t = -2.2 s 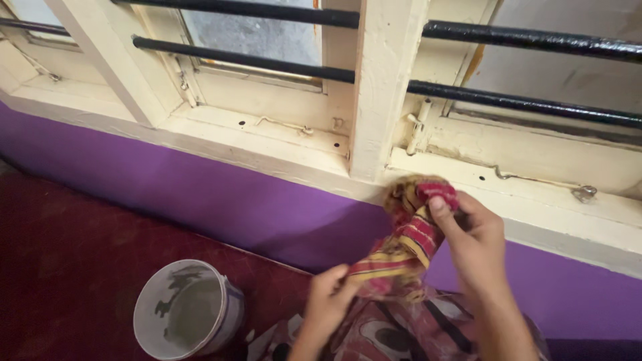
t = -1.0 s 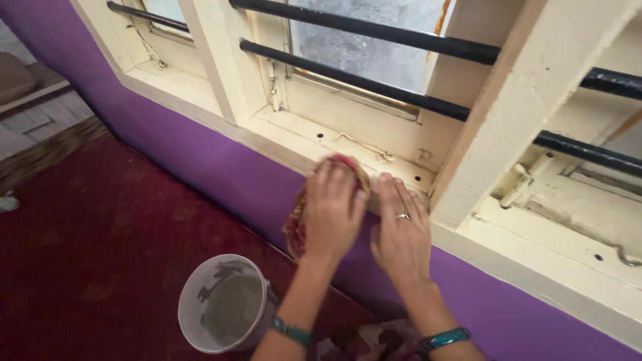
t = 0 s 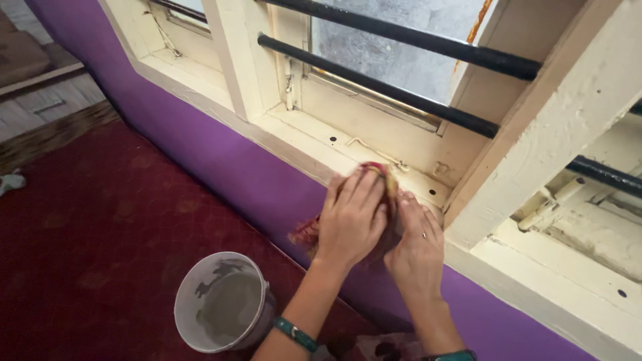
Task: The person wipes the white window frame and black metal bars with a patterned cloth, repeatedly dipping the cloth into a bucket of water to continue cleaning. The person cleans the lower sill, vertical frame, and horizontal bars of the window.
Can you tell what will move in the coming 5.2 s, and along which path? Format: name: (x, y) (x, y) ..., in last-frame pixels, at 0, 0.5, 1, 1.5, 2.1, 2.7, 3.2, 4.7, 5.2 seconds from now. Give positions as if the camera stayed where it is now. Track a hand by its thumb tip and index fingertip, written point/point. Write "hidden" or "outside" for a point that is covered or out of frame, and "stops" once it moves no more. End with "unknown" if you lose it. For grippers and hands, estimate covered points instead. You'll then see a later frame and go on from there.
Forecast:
red and yellow plaid cloth: (351, 201) (341, 186) (336, 190) (274, 191) (291, 187) (301, 192) (311, 183) (290, 178) (296, 169)
left hand: (383, 205)/(379, 177) (386, 173)/(381, 156) (354, 199)/(333, 173) (304, 193)/(285, 174) (310, 191)/(295, 171) (325, 183)/(309, 164) (353, 176)/(332, 156) (343, 134)/(339, 137) (339, 129)/(338, 135)
right hand: (401, 223)/(403, 197) (411, 236)/(407, 195) (383, 173)/(387, 149) (376, 151)/(382, 139) (379, 152)/(377, 155) (374, 152)/(374, 155) (378, 152)/(377, 148) (408, 204)/(403, 182) (407, 205)/(402, 183)

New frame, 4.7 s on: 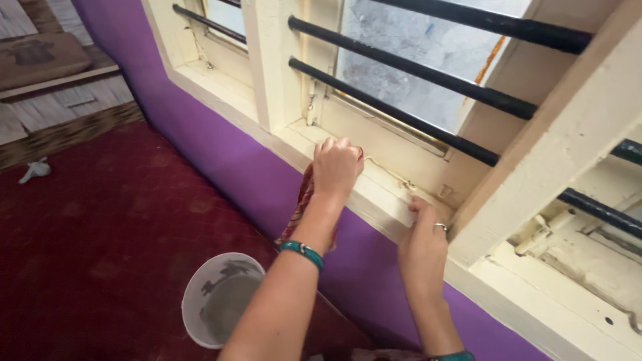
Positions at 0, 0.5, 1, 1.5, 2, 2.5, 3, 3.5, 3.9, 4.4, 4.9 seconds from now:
red and yellow plaid cloth: (309, 191) (315, 183) (332, 191) (333, 205) (344, 187) (328, 181) (317, 188) (342, 195) (341, 199) (349, 208) (317, 231)
left hand: (362, 155)/(358, 157) (359, 150)/(356, 155) (357, 155)/(350, 153) (374, 200)/(370, 185) (376, 173)/(366, 158) (336, 140)/(330, 133) (371, 174)/(364, 158) (371, 181)/(367, 165) (393, 203)/(392, 183) (378, 205)/(370, 190) (298, 197)/(308, 179)
right hand: (419, 224)/(416, 203) (418, 224)/(415, 203) (422, 224)/(417, 201) (396, 198)/(400, 187) (394, 195)/(402, 184) (374, 205)/(383, 173) (383, 198)/(392, 168) (395, 194)/(400, 165) (400, 193)/(398, 168) (380, 194)/(382, 172) (375, 197)/(379, 173)

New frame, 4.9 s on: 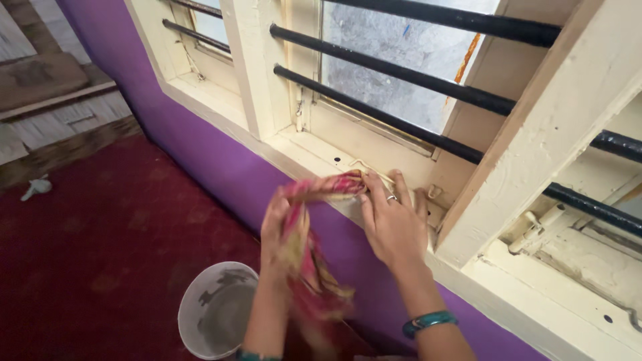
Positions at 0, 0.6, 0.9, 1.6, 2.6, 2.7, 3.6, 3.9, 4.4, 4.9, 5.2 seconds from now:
red and yellow plaid cloth: (306, 236) (328, 174) (343, 194) (293, 164) (310, 164) (298, 152) (326, 222) (321, 224) (294, 203) (304, 221) (285, 149)
left hand: (286, 202)/(296, 184) (331, 143)/(308, 125) (356, 167)/(334, 146) (299, 140)/(272, 127) (325, 158)/(306, 141) (307, 148)/(291, 133) (302, 169)/(305, 166) (331, 174)/(326, 161) (337, 186)/(340, 170) (296, 150)/(295, 135) (298, 148)/(295, 141)
right hand: (363, 201)/(367, 176) (353, 205)/(366, 176) (358, 203)/(374, 167) (359, 198)/(372, 167) (363, 194)/(369, 166) (364, 194)/(370, 166) (358, 208)/(365, 178) (353, 209)/(361, 179) (349, 211)/(357, 179) (357, 206)/(362, 175) (359, 199)/(359, 173)

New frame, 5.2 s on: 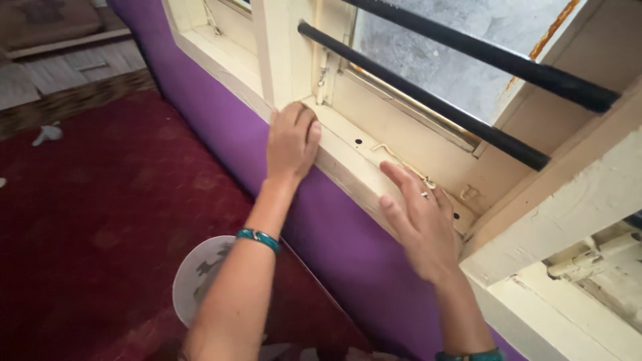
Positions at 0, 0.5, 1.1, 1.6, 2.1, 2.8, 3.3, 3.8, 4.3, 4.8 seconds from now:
red and yellow plaid cloth: (301, 125) (333, 221) (408, 264) (340, 300) (309, 242) (300, 153) (297, 151) (298, 153) (307, 135) (324, 185)
left hand: (316, 125)/(314, 117) (408, 218)/(405, 194) (408, 251)/(420, 230) (344, 208)/(346, 211) (293, 174)/(283, 151) (301, 136)/(308, 101) (299, 132)/(314, 98) (295, 137)/(304, 103) (312, 136)/(326, 114) (374, 186)/(376, 163)
right hand: (385, 195)/(386, 163) (425, 187)/(408, 154) (408, 214)/(393, 192) (366, 260)/(361, 263) (355, 227)/(351, 212) (380, 212)/(382, 192) (376, 210)/(380, 198) (377, 216)/(375, 202) (374, 215)/(373, 203) (381, 224)/(379, 211)

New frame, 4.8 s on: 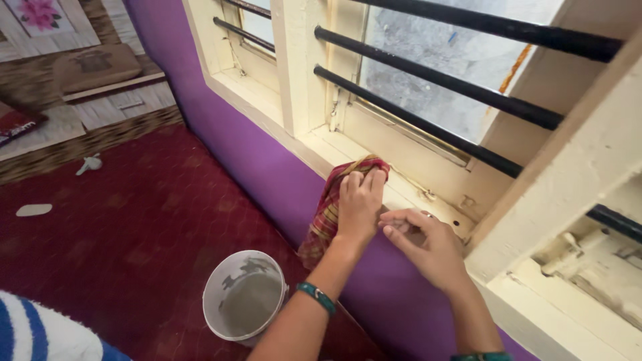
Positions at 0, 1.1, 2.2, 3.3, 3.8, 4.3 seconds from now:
red and yellow plaid cloth: (336, 201) (402, 246) outside outside (576, 353) outside
left hand: (380, 200)/(381, 179) (469, 260)/(469, 235) outside (472, 360)/(473, 347) outside/(547, 347) outside
right hand: (388, 231)/(385, 220) (443, 306)/(447, 278) outside outside (542, 358)/(563, 352) outside

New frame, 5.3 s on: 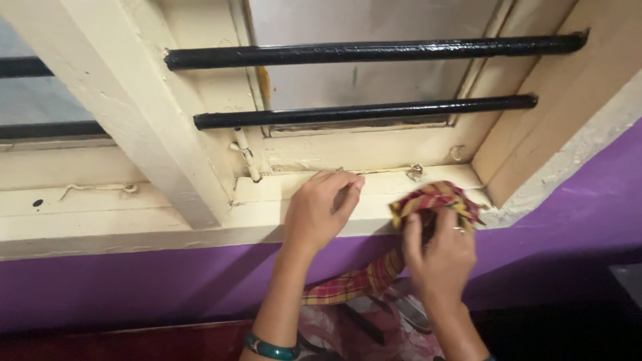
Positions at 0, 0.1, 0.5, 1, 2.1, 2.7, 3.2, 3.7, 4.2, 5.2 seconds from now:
red and yellow plaid cloth: (426, 216) (423, 217) (432, 209) (410, 224) (482, 231) (597, 166) (582, 189) outside outside outside
left hand: (358, 185)/(357, 181) (359, 185)/(358, 180) (360, 184)/(356, 181) (358, 183)/(356, 180) (351, 174)/(353, 177) (353, 172)/(352, 175) (359, 169)/(353, 171) (372, 163)/(370, 159) outside outside
right hand: (415, 217)/(436, 215) (408, 223)/(430, 213) (416, 212)/(434, 208) (395, 231)/(408, 222) (473, 231)/(479, 222) (549, 144)/(552, 157) (521, 189)/(556, 174) (605, 121)/outside outside outside

